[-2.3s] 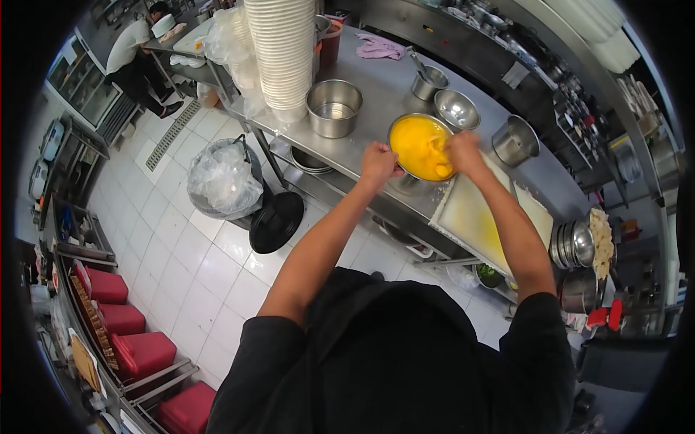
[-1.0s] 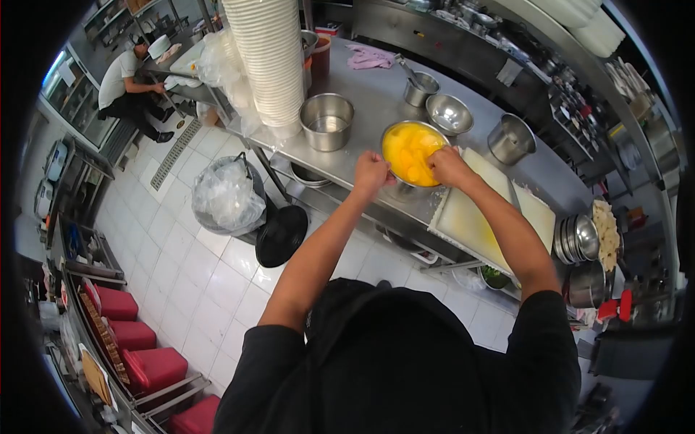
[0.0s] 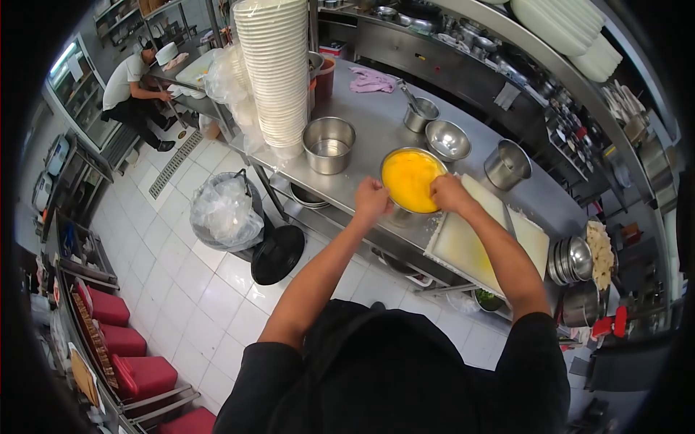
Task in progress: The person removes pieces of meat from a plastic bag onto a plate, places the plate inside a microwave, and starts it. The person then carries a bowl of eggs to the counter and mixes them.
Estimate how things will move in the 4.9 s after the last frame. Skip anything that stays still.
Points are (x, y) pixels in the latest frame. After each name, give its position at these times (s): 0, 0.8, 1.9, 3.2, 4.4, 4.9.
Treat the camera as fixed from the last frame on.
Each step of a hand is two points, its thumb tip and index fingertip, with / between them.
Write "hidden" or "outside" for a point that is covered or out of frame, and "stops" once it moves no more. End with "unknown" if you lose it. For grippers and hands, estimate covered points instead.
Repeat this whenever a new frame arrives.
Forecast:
metal spoon: (430, 195) (437, 177) (429, 183) (431, 192) (430, 182) (436, 181)
right hand: (436, 197)/(434, 196) (446, 176)/(442, 174) (440, 183)/(438, 183) (441, 186)/(436, 186) (441, 189)/(437, 188) (446, 183)/(442, 181)

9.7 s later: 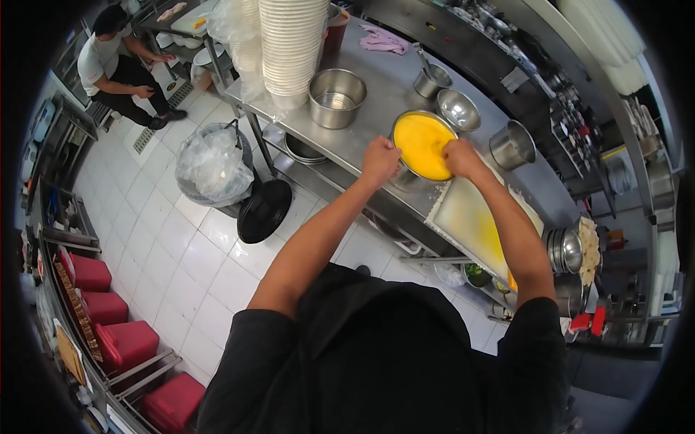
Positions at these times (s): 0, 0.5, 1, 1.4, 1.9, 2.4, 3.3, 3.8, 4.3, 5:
metal spoon: (441, 154) (446, 148) (447, 145) (438, 157) (437, 151) (441, 146) (448, 147) (444, 148) (453, 130) (442, 144)
right hand: (449, 160)/(445, 159) (451, 150)/(449, 148) (454, 151)/(450, 148) (448, 158)/(444, 156) (445, 159)/(441, 157) (450, 150)/(448, 148) (457, 153)/(453, 151) (461, 152)/(458, 151) (477, 132)/(475, 133) (465, 150)/(462, 149)

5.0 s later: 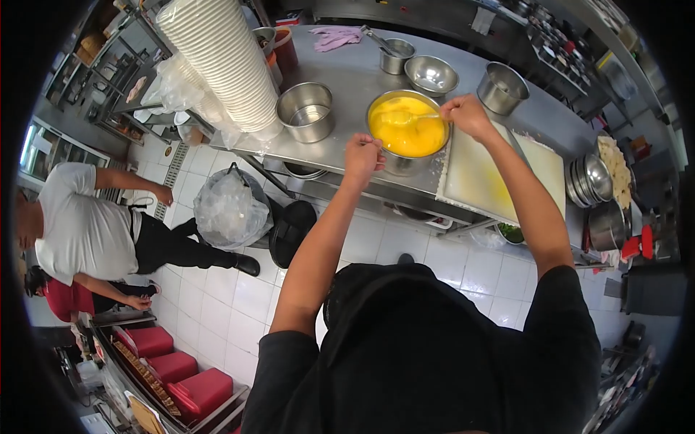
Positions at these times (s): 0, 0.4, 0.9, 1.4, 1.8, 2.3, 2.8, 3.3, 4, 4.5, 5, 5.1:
metal spoon: (421, 116) (430, 94) (429, 124) (416, 127) (418, 115) (416, 99) (429, 113) (426, 112) (437, 111) (424, 131) (419, 104) (414, 112)
right hand: (447, 114)/(443, 113) (453, 86)/(452, 87) (438, 127)/(437, 125) (428, 134)/(426, 132) (428, 121)/(429, 119) (441, 91)/(439, 88) (437, 117)/(436, 115) (432, 122)/(430, 120) (450, 111)/(449, 108) (438, 126)/(438, 128) (442, 101)/(439, 98) (433, 112)/(430, 110)

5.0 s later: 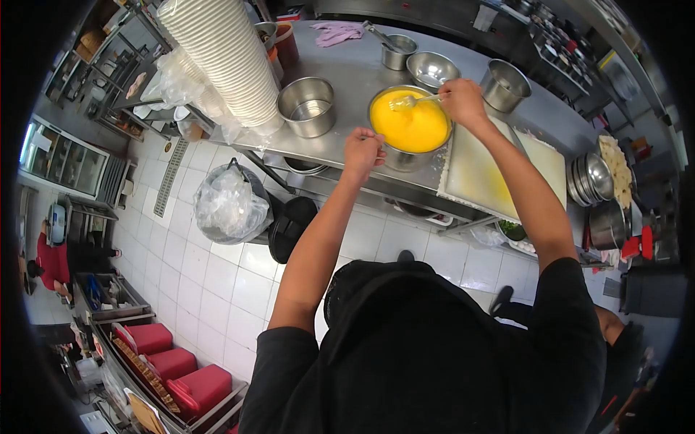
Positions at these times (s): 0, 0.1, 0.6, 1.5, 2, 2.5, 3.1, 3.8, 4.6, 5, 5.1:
metal spoon: (421, 100) (417, 108) (415, 123) (426, 107) (430, 122) (432, 123) (434, 125) (421, 34) hidden hidden hidden
right hand: (445, 97)/(442, 94) (435, 108)/(433, 106) (426, 123)/(424, 121) (434, 113)/(433, 112) (438, 116)/(436, 115) (476, 100)/(476, 94) (461, 140)/(461, 137) (433, 35)/(437, 35) (401, 50)/(403, 49) (402, 51)/(404, 50) (401, 45)/(402, 44)

